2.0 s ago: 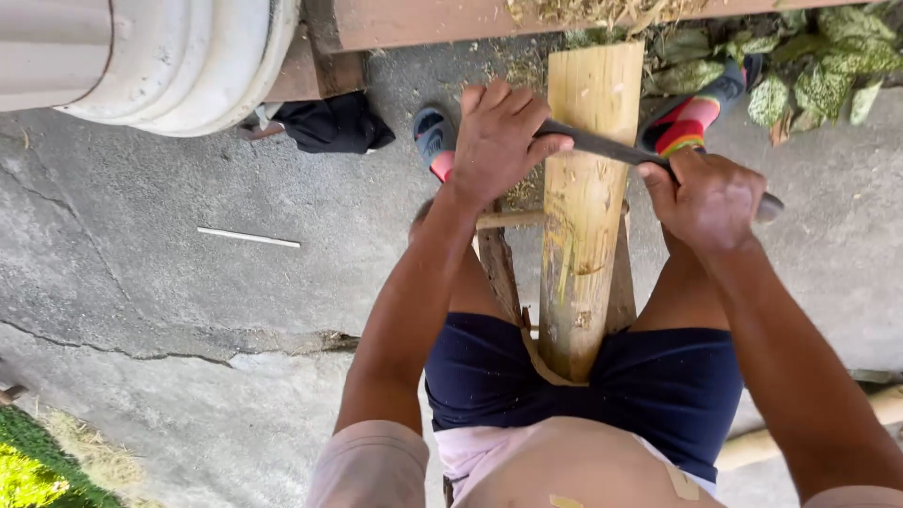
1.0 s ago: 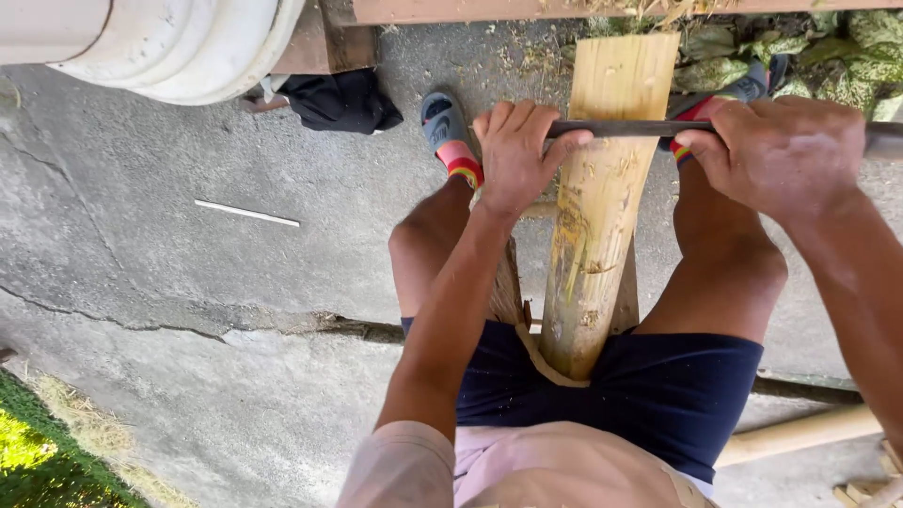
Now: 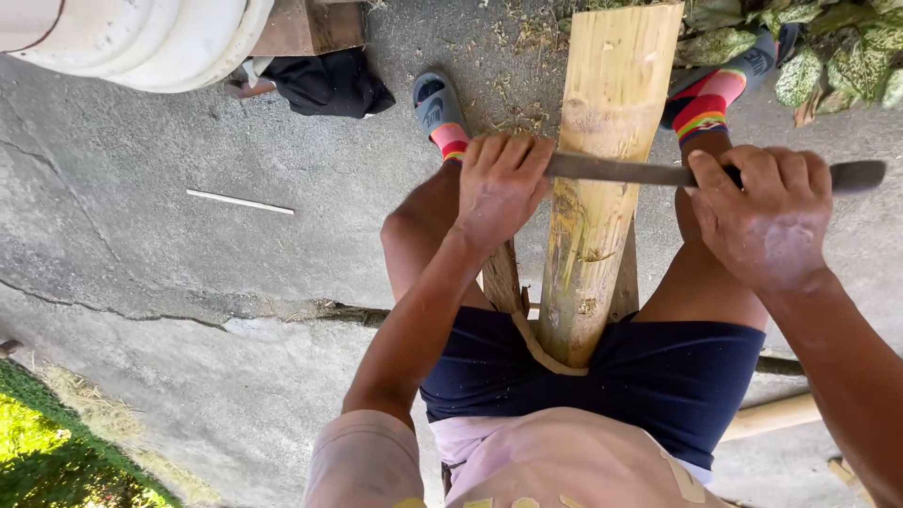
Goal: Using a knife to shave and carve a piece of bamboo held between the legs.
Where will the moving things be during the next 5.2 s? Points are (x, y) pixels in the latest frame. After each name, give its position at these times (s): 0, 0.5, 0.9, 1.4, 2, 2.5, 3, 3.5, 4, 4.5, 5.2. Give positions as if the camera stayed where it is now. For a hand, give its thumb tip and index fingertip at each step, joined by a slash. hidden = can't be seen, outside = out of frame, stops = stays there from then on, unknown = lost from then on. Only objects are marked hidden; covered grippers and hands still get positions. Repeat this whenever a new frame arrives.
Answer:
long dark machete knife: (663, 175) (654, 153) (640, 185) (639, 135) (628, 132) (627, 133) (618, 161) (635, 76) (629, 82) (625, 102) (711, 50)
left hand: (542, 164)/(546, 138) (543, 142)/(526, 133) (516, 167)/(511, 159) (518, 130)/(503, 124) (513, 119)/(504, 113) (537, 106)/(507, 103) (523, 136)/(519, 106) (575, 69)/(530, 53) (577, 72)/(532, 57) (579, 94)/(534, 81) (616, 92)/(604, 75)
right hand: (695, 190)/(701, 165) (709, 155)/(732, 164) (689, 183)/(713, 191) (687, 144)/(714, 141) (682, 151)/(702, 150) (699, 128)/(712, 139) (665, 169)/(693, 168) (663, 97)/(710, 108) (658, 112)/(710, 128) (661, 144)/(714, 154) (710, 147)/(713, 161)

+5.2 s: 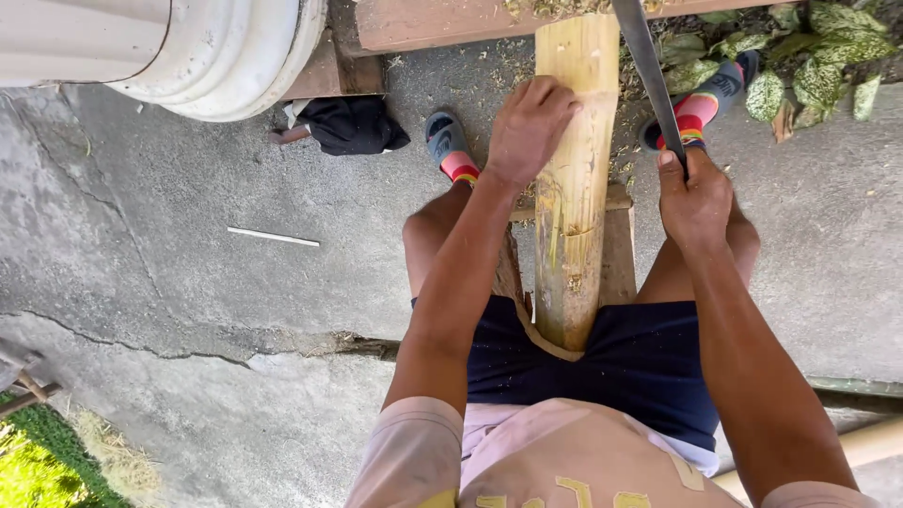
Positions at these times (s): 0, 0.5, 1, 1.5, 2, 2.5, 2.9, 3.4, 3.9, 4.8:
long dark machete knife: (652, 78) (582, 91) (578, 96) (583, 99) (579, 96) (590, 100) (598, 106) (609, 83) (585, 135) (582, 245)
left hand: (579, 112)/(568, 100) (569, 85)/(535, 61) (561, 84)/(528, 63) (568, 90)/(537, 66) (567, 86)/(534, 58) (562, 94)/(525, 83) (577, 98)/(540, 83) (610, 201)/(603, 174) (554, 131)/(533, 71) (540, 247)/(511, 245)
right hand: (665, 152)/(673, 166) (619, 125)/(651, 137) (618, 129)/(650, 144) (619, 130)/(652, 144) (613, 132)/(642, 145) (626, 118)/(660, 123) (636, 129)/(668, 136) (639, 153)/(659, 171) (625, 156)/(645, 159) (616, 251)/(636, 250)

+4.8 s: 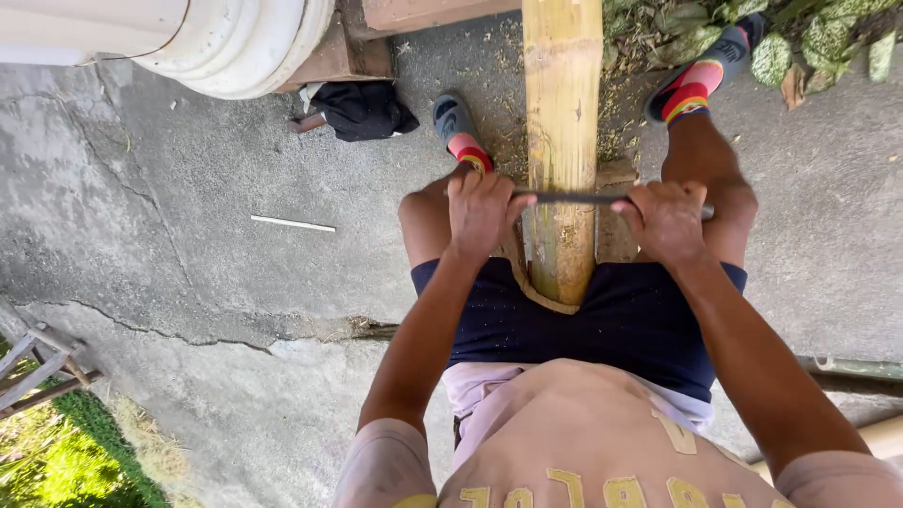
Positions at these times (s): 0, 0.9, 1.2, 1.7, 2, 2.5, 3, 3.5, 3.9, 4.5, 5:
long dark machete knife: (578, 198) (579, 46) (559, 49) (574, 68) (582, 44) (581, 53) (612, 38) (597, 92) (601, 55) (610, 103) (606, 218)
thick pale bamboo piece: (562, 141) (573, 117) (573, 139) (571, 164) (572, 153) (573, 167) (582, 135) (586, 153) stops
left hand: (534, 197)/(507, 198) (588, 192)/(530, 161) (528, 190)/(566, 189) (529, 210)/(545, 219) (594, 265)/(535, 249) (602, 350)/(548, 301) (604, 333)/(545, 283) (555, 119)/(540, 85) (562, 65)/(533, 62) (559, 107)/(532, 104) (562, 220)/(535, 221)
right hand: (614, 205)/(635, 204) (599, 110)/(626, 120) (566, 129)/(609, 118) (580, 138)/(601, 120) (570, 141)/(606, 111) (563, 150)/(597, 109) (581, 106)/(615, 86) (650, 121)/(661, 120) (623, 76)/(651, 81) (622, 112)/(658, 123) (612, 224)/(652, 231)

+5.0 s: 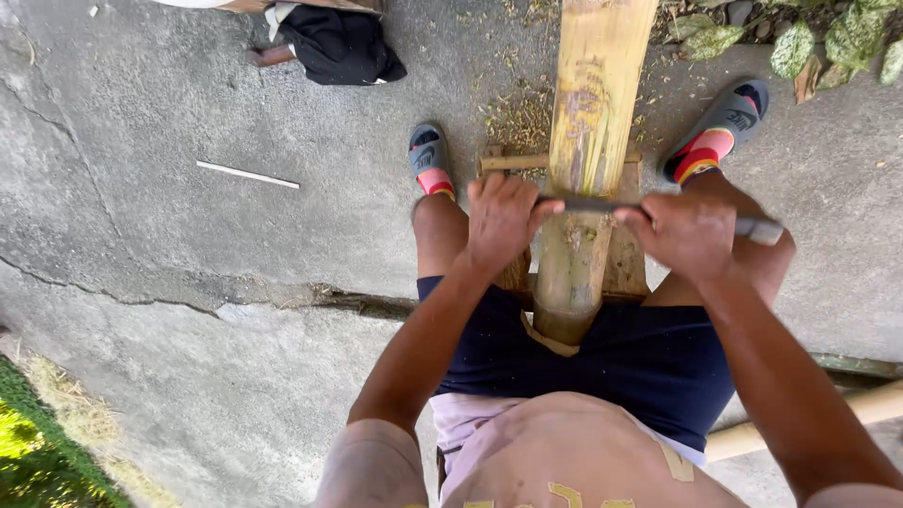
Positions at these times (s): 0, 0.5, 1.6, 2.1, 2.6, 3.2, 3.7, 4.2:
long dark machete knife: (610, 206) (639, 44) hidden (608, 218) (649, 71) (613, 208) (615, 166) (644, 78)
left hand: (563, 207)/(531, 204) (588, 52)/(548, 28) unknown
right hand: (615, 214)/(655, 223) (655, 62)/(685, 72) (697, 46)/(689, 49) (614, 214)/(634, 216) (657, 87)/(670, 82) (616, 210)/(637, 215) (629, 171)/(647, 176) (654, 102)/(668, 105)

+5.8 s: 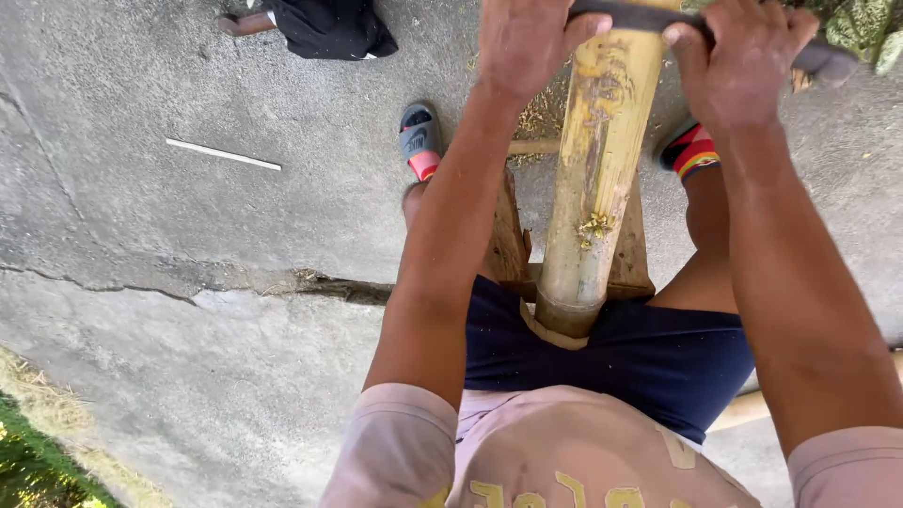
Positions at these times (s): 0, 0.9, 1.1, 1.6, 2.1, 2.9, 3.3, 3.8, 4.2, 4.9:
long dark machete knife: (656, 20) (622, 212) (645, 129) (633, 203) (661, 33) (627, 180) (612, 243) (640, 60) (641, 78) (609, 237)
left hand: (611, 38)/(578, 12) (590, 203)/(555, 192) (606, 130)/(584, 98) (586, 205)/(549, 195) (608, 42)/(563, 24) unknown
right hand: (687, 74)/(703, 93) (641, 213)/(663, 222) (672, 139)/(699, 155) (646, 207)/(672, 220) (685, 47)/(711, 62) (715, 3)/(712, 16) (616, 235)/(640, 238) (651, 78)/(667, 85) (647, 95)/(662, 106) (616, 242)/(635, 228)

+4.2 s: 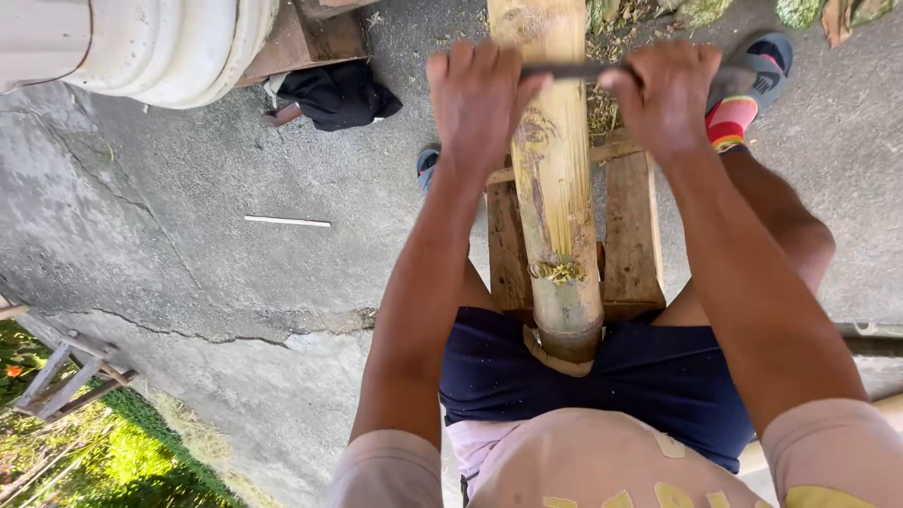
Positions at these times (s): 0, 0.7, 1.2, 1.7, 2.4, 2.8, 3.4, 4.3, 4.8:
long dark machete knife: (593, 71) (583, 238) (595, 195) (583, 167) (572, 99) (575, 149) (573, 145) (589, 56) (612, 149)
left hand: (550, 88)/(509, 81) (513, 252)/(494, 245) (498, 197)/(493, 182) (493, 151)/(475, 160) (483, 100)/(467, 105) (488, 126)/(478, 137) (485, 125)/(473, 144) (500, 63)/(484, 57) (521, 146)/(505, 152)
right hand: (608, 85)/(631, 91) (592, 243)/(612, 225) (640, 171)/(677, 181) (639, 126)/(671, 155) (653, 77)/(662, 97) (646, 106)/(662, 128) (647, 121)/(661, 137) (690, 44)/(693, 57) (686, 128)/(729, 146)

